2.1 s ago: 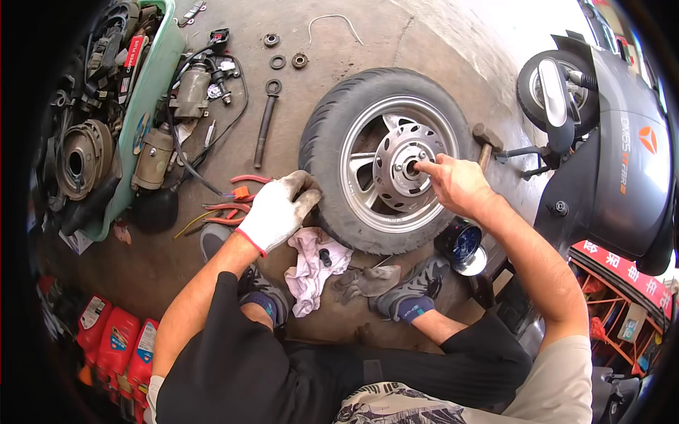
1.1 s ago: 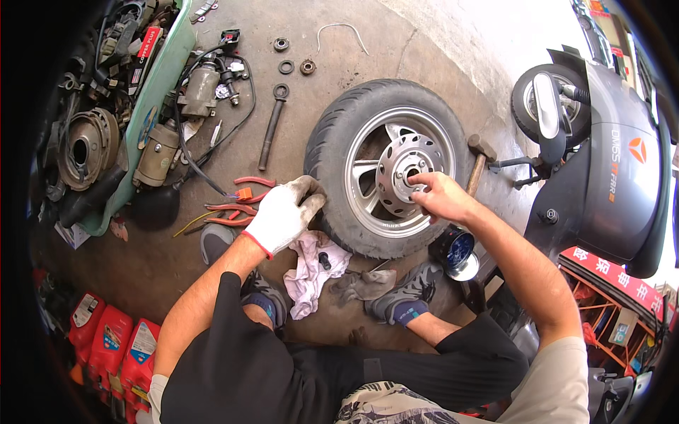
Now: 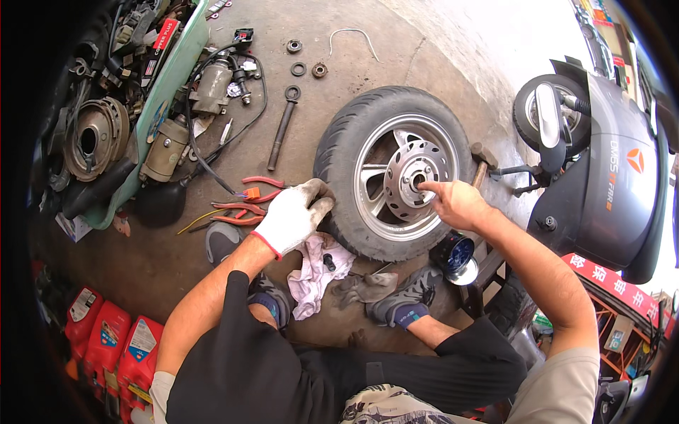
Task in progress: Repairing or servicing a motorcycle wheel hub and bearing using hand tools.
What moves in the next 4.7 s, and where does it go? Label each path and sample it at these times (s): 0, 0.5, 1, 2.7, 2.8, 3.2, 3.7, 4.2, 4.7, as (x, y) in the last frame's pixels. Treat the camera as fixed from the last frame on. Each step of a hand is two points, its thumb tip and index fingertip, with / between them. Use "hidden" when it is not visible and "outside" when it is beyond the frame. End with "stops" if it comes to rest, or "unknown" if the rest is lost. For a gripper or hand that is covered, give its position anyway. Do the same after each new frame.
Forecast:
left hand: (329, 202)/(326, 199) (327, 201)/(325, 198) (327, 202)/(325, 200) (323, 205)/(321, 203) (322, 205)/(320, 203) (323, 203)/(321, 200) (327, 203)/(324, 200) (322, 214)/(324, 208) (351, 261)/(383, 232)
right hand: (435, 200)/(422, 185) (433, 204)/(420, 183) (422, 192)/(421, 176) (425, 183)/(417, 180) (420, 185)/(412, 181) (435, 200)/(416, 179) (426, 181)/(418, 179) (480, 252)/(473, 235) (446, 279)/(458, 258)

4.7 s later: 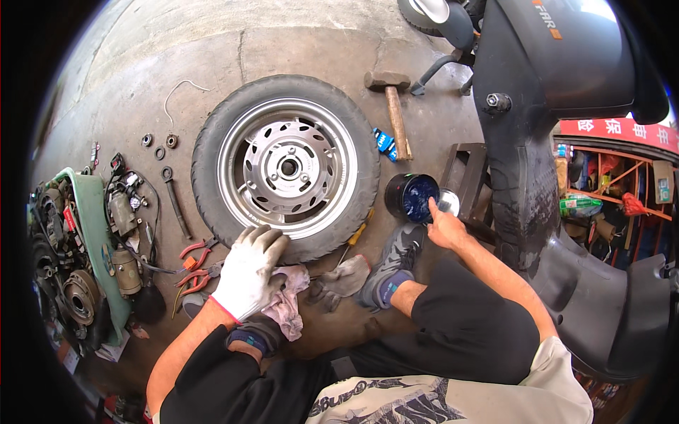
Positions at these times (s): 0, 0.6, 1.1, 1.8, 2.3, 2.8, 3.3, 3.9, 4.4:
scooter wheel with tire and brake disc: (285, 167) (285, 167) (293, 152) (235, 45) (221, 41) (221, 43) (221, 46) (225, 40) (228, 44)
left hand: (281, 275)/(287, 235) (308, 246)/(320, 213) (325, 265)/(327, 180) (230, 17)/outside (210, 16)/outside (201, 28)/outside (199, 32)/outside (195, 36)/outside (197, 36)/outside
right hand: (433, 226)/(437, 197) (440, 219)/(437, 203) (452, 165)/(457, 140) (297, 135)/(286, 101) (254, 94)/(251, 59) (263, 65)/(245, 64) (271, 96)/(255, 68) (271, 66)/(259, 60) (283, 98)/(260, 66)

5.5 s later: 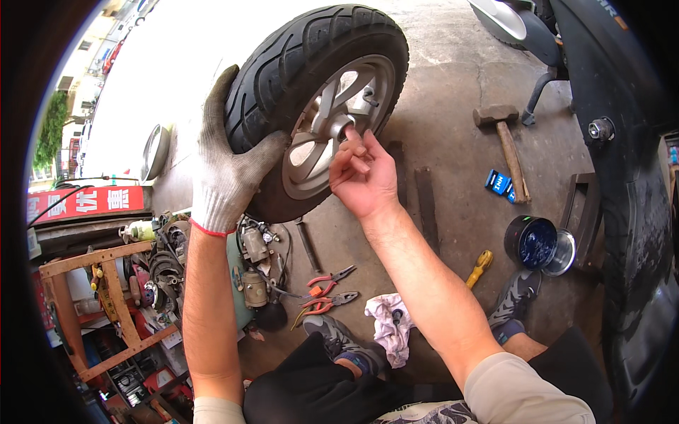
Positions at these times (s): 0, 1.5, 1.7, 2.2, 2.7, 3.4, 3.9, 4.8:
scooter wheel with tire and brake disc: (318, 113) (313, 116) (319, 115) (320, 113) (307, 116) (327, 118) (384, 190) (411, 219)
left hand: (278, 137)/(237, 71) (270, 135)/(227, 80) (275, 131)/(233, 76) (276, 130)/(235, 75) (266, 145)/(223, 82) (285, 154)/(232, 88) (380, 285)/(370, 219) (423, 306)/(447, 292)
right hand: (366, 133)/(345, 127) (344, 145)/(334, 138) (379, 152)/(353, 131) (360, 152)/(347, 137) (364, 133)/(350, 130) (410, 92)/(419, 76) (501, 87)/(488, 105) (509, 214)/(516, 202)

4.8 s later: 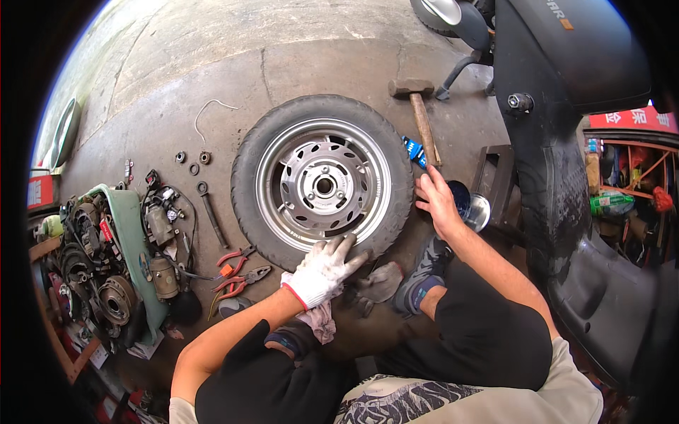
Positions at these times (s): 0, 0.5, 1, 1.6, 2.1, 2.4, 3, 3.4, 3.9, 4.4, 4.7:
round grease tin lid: (477, 213) (476, 213) (475, 213) (472, 205) (457, 199) (452, 203) stops
pale pink rag: (317, 318) (317, 318) (317, 318) (317, 318) (317, 318) (317, 318) (315, 295) (313, 295) (317, 292) stops
left hand: (344, 270)/(368, 254) (326, 267)/(338, 241) (331, 264)/(341, 244) (330, 269)/(338, 252) (323, 279)/(331, 261) (312, 288)/(318, 272) (321, 327)/(302, 323) (301, 308)/(297, 301) (311, 307)/(307, 300) (315, 301)/(313, 297) (314, 299)/(318, 297)
right hand: (424, 175)/(430, 167) (460, 188)/(468, 165) (484, 210)/(498, 186) (480, 206)/(494, 180) (442, 223)/(448, 185) (439, 216)/(450, 183) (414, 260)/(387, 247) (334, 317)/(322, 303) (333, 317)/(320, 292) (331, 326)/(320, 309) (337, 318)/(317, 305)

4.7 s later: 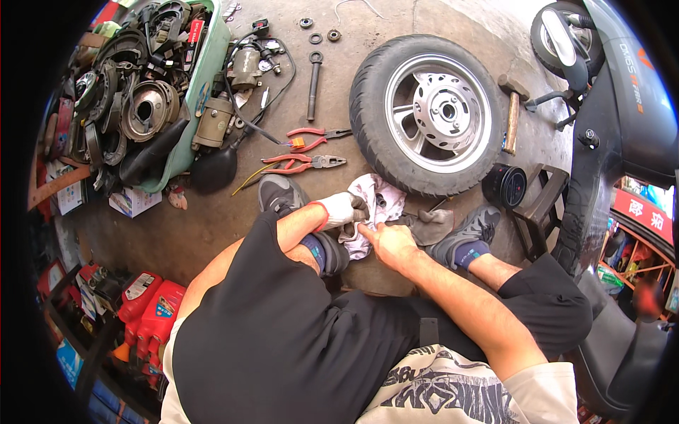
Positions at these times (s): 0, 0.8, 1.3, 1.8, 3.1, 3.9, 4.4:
small blue cardboard box: (499, 142) (499, 142) (499, 142) (499, 142) (506, 138) (358, 160) (341, 161)
left hand: (364, 216)/(365, 217) (354, 204)/(356, 209) (355, 212)/(356, 215) (339, 202)/(336, 199) (329, 190)/(329, 188) (348, 169)/(351, 123) (326, 159)/(324, 149)
right hand: (376, 244)/(360, 225) (374, 231)/(366, 210) (354, 232)/(357, 215) (443, 177)/(440, 179) (502, 145)/(514, 127) (377, 132)/(347, 130) (357, 162)/(348, 140)

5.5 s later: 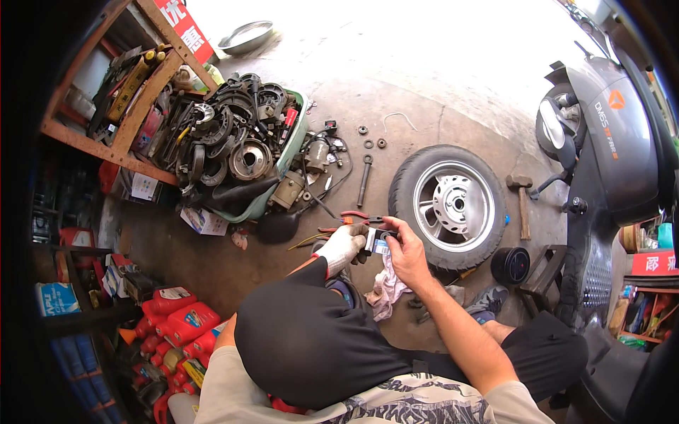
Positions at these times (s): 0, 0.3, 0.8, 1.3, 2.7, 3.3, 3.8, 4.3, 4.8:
small blue cardboard box: (378, 242) (379, 239) (377, 230) (387, 225) (368, 267) stops
bearing in blue plastic wrapper: hidden hidden hidden (343, 244) (368, 243) (368, 244) (372, 244) (377, 246) (380, 254)
left hand: (364, 241)/(373, 240) (375, 237)/(376, 239) (363, 238)/(373, 241) (343, 222)/(361, 226) (368, 246)/(370, 233) (368, 248)/(370, 231) (365, 239)/(370, 234) (374, 250)/(371, 241) (370, 246)/(369, 244)
right hand: (390, 237)/(388, 219) (384, 239)/(388, 216) (391, 217)/(394, 206) (388, 228)/(396, 210) (375, 239)/(376, 238) (373, 243)/(373, 241) (383, 240)/(383, 240) (387, 237)/(387, 238) (380, 242)/(382, 240)

